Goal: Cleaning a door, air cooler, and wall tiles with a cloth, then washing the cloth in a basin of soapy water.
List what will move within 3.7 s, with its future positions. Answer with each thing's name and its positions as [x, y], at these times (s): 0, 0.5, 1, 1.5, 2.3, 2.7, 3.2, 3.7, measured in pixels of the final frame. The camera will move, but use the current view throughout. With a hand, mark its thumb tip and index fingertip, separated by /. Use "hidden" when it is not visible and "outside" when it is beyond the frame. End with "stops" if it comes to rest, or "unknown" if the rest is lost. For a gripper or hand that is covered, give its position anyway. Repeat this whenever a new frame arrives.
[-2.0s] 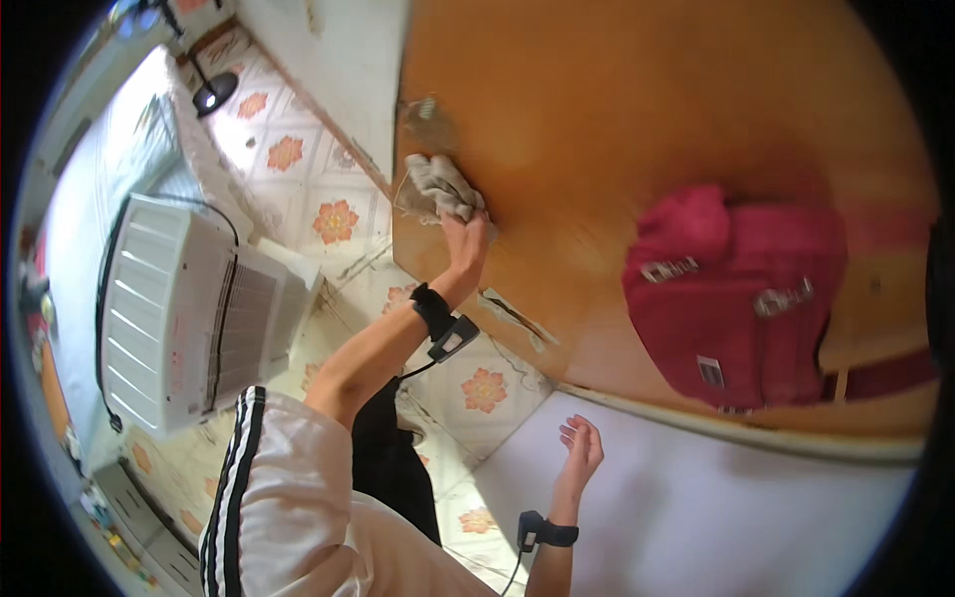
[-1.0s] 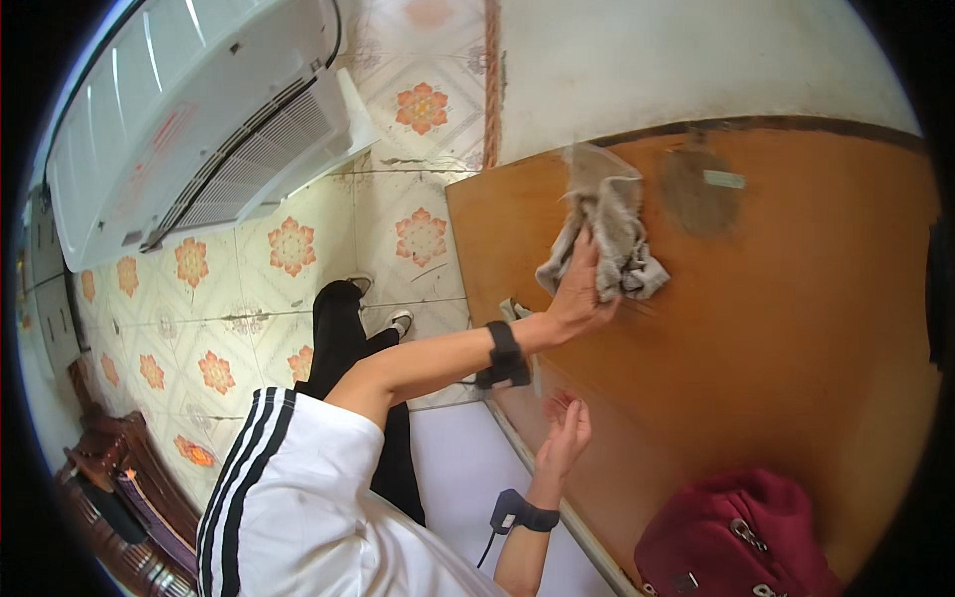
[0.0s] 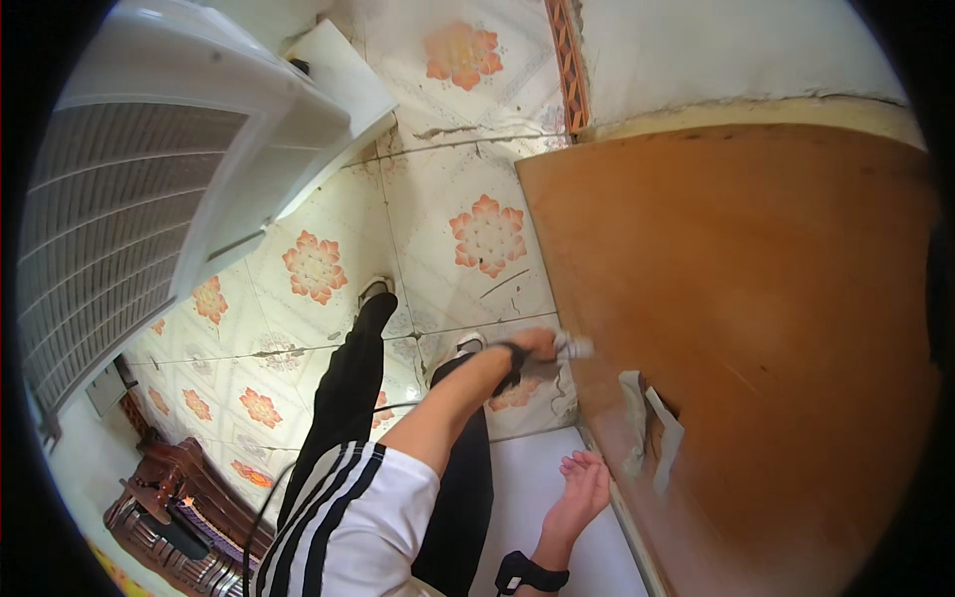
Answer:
grey cleaning cloth: [558, 355] [521, 422] outside [152, 517] hidden hidden hidden hidden
white and black air cooler: [172, 179] [172, 179] [172, 179] [172, 179] [255, 119] [208, 161] [208, 194] [128, 189]
left hand: [554, 353]/[549, 348] [498, 463]/[525, 425] outside/[221, 576] [157, 533]/[157, 512] unknown
right hand: [596, 460]/[585, 451] [528, 497]/[551, 457] outside unknown

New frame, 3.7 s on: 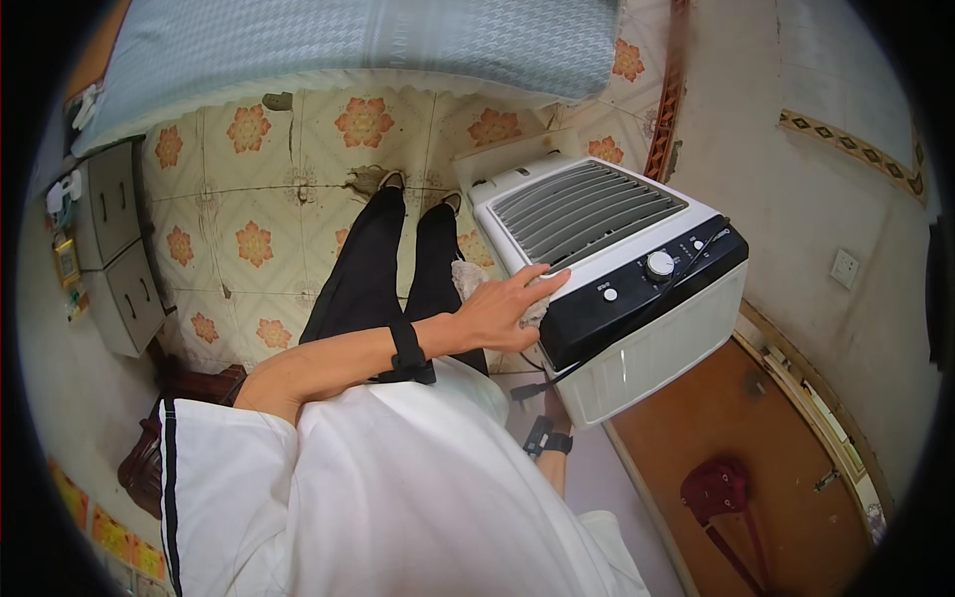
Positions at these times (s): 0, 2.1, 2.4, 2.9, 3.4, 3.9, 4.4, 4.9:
grey cleaning cloth: [480, 287] [680, 305] [701, 286] [690, 303] [680, 306] [645, 333] [620, 322] [614, 329]
left hand: [525, 324]/[566, 269] [672, 295]/[710, 295] [685, 285]/[711, 271] [693, 294]/[723, 280] [667, 332]/[699, 332] [656, 316]/[673, 333] [576, 361]/[589, 375] [612, 330]/[621, 352]
right hand: [546, 368]/[570, 358] [586, 361]/[616, 371] [592, 368]/[626, 384] [595, 370]/[628, 383] [590, 368]/[624, 385] [605, 401]/[621, 399] [598, 405]/[613, 410] [597, 412]/[611, 410]

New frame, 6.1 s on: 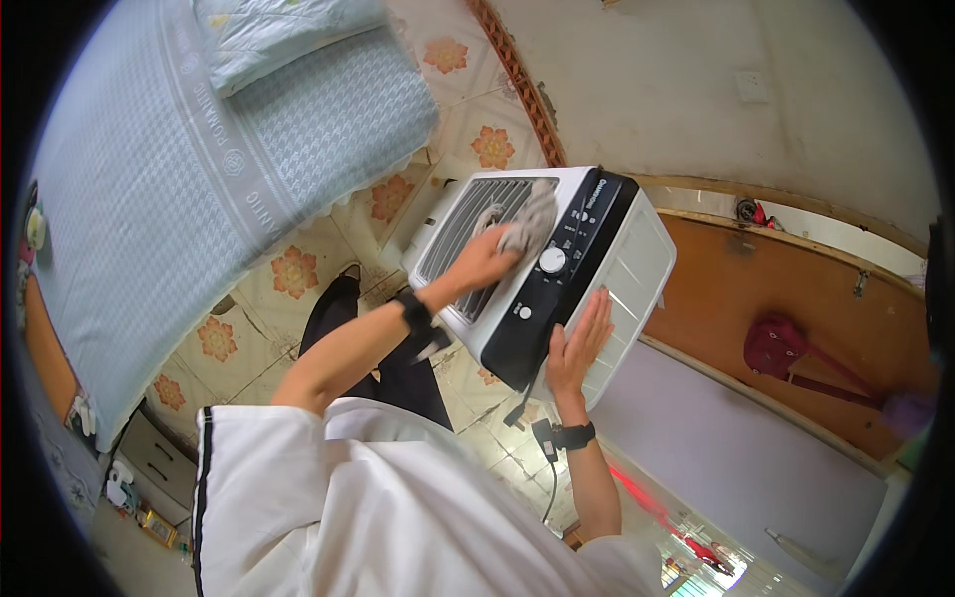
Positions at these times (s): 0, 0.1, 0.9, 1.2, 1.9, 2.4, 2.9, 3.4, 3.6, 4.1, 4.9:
grey cleaning cloth: [525, 224] [503, 250] [445, 300] [456, 194] [459, 185] [406, 274] [424, 316] [453, 443] [552, 423] [552, 302] [547, 309]
white and black air cooler: [540, 276] [540, 276] [540, 276] [540, 276] [540, 276] [540, 276] [540, 276] [540, 276] [540, 276] [545, 257] [544, 271]
left hand: [515, 251]/[523, 232] [494, 279]/[501, 257] [432, 306]/[439, 290] [471, 211]/[479, 196] [455, 196]/[455, 191] [406, 278]/[409, 278] [412, 311]/[428, 306] [440, 447]/[453, 417] [530, 455]/[538, 416] [534, 349]/[542, 307] [539, 338]/[533, 309]

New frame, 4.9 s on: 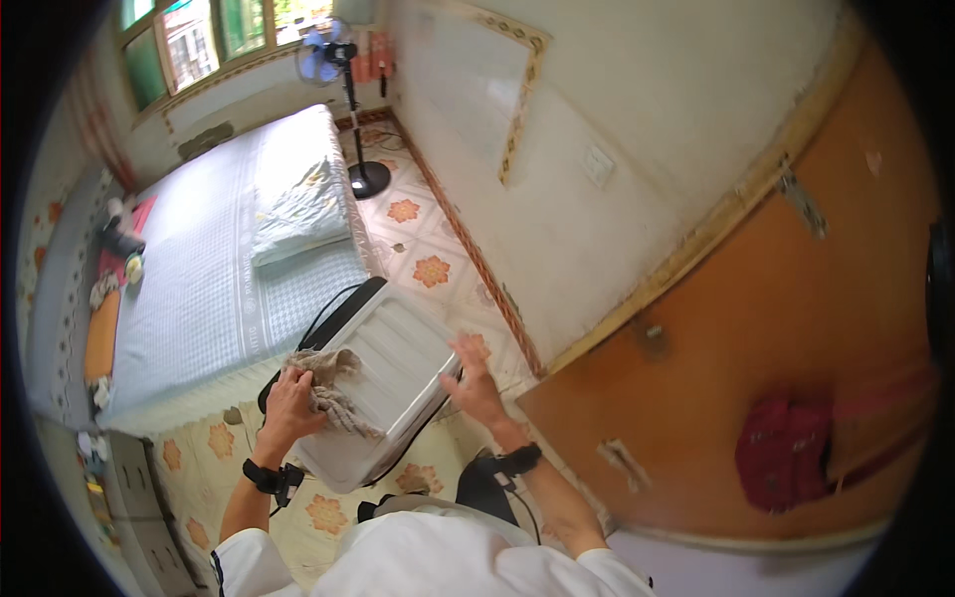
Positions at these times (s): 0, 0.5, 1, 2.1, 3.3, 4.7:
grey cleaning cloth: [328, 388] [336, 388] [356, 379] [352, 395] [372, 433] [450, 94]
left hand: [320, 411]/[310, 377] [334, 407]/[322, 386] [360, 394]/[342, 372] [348, 408]/[334, 385] [355, 433]/[343, 427] [436, 98]/[440, 104]
right hand: [447, 374]/[456, 341] [439, 386]/[432, 361] [444, 367]/[443, 355] [590, 377]/[589, 381] [471, 244]/[471, 247] [467, 79]/[468, 83]

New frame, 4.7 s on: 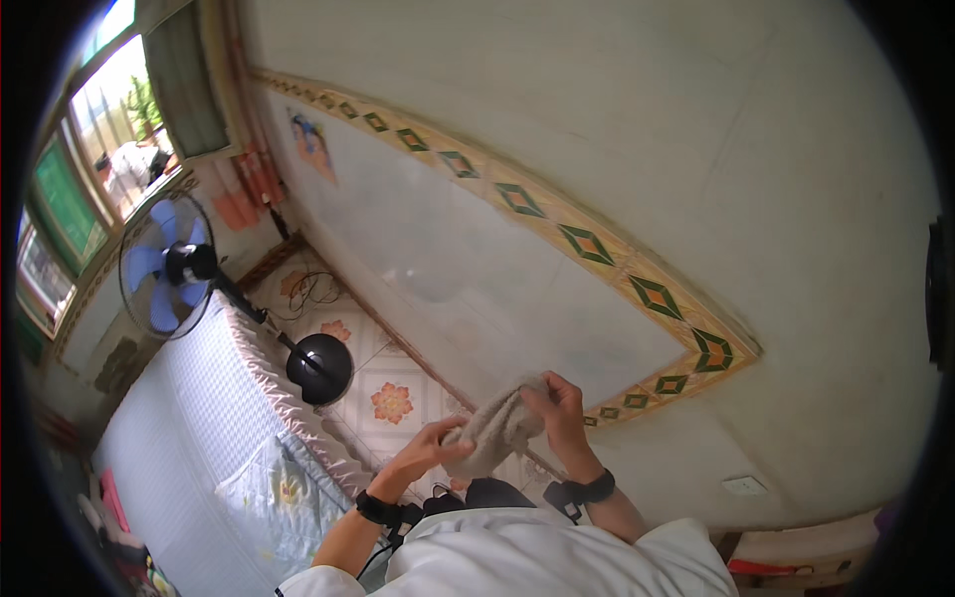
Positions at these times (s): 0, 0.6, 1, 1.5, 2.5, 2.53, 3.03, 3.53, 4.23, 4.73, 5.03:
grey cleaning cloth: [494, 427] [525, 264] [680, 350] [542, 243] [699, 360] [685, 351] [498, 219] [583, 255] [635, 283] [683, 323] [604, 269]
left hand: [466, 438]/[468, 422] [525, 257]/[502, 233] [660, 379]/[679, 356] [609, 293]/[633, 279] [686, 393]/[723, 385] [677, 387]/[713, 378] [540, 222]/[515, 188] [609, 297]/[631, 271] [653, 322]/[685, 304] [693, 362]/[723, 355] [602, 296]/[637, 266]
right hand: [521, 389]/[522, 393] [703, 394]/[715, 379] [716, 367]/[729, 350] [704, 358]/[712, 345] [751, 398]/[773, 382] [748, 398]/[772, 383] [729, 375]/[753, 362] [734, 364]/[753, 349] [758, 390]/[764, 367] [751, 372]/[752, 348] [751, 366]/[757, 345]

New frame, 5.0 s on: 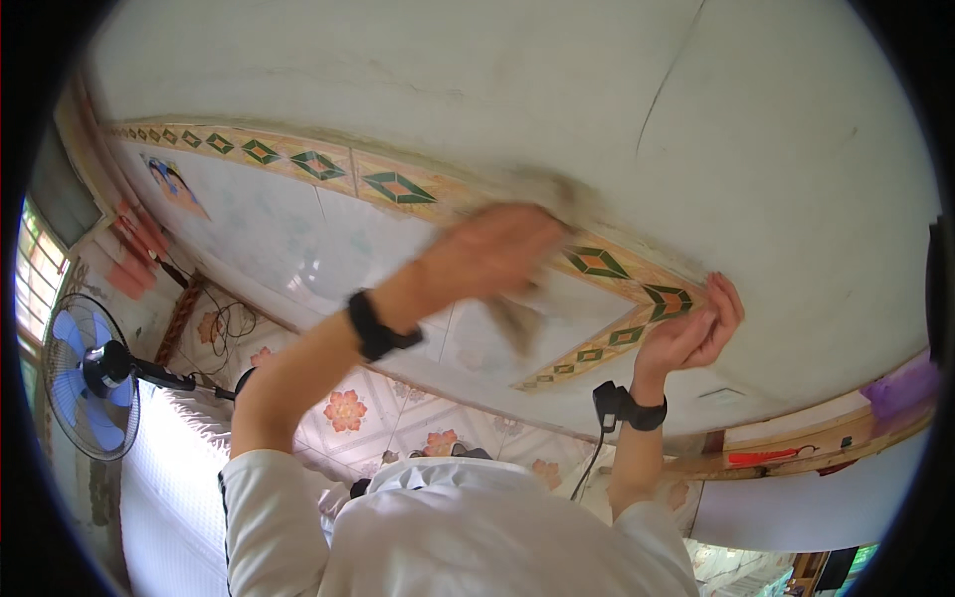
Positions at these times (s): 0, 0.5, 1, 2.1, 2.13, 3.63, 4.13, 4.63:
grey cleaning cloth: [519, 239] [381, 192] [259, 148] [259, 298] [266, 297] [452, 213] [656, 302] [657, 305]
left hand: [525, 267]/[560, 228] [436, 211]/[460, 180] [279, 142]/[269, 117] [237, 250]/[239, 246] [238, 250]/[241, 249] [469, 239]/[491, 186] [670, 318]/[706, 304] [660, 319]/[696, 306]
right hand: [712, 309]/[715, 285] [697, 298]/[692, 278] [706, 304]/[703, 282] [700, 298]/[697, 272] [698, 297]/[695, 272] [708, 308]/[703, 292] [727, 372]/[732, 344] [699, 373]/[694, 351]

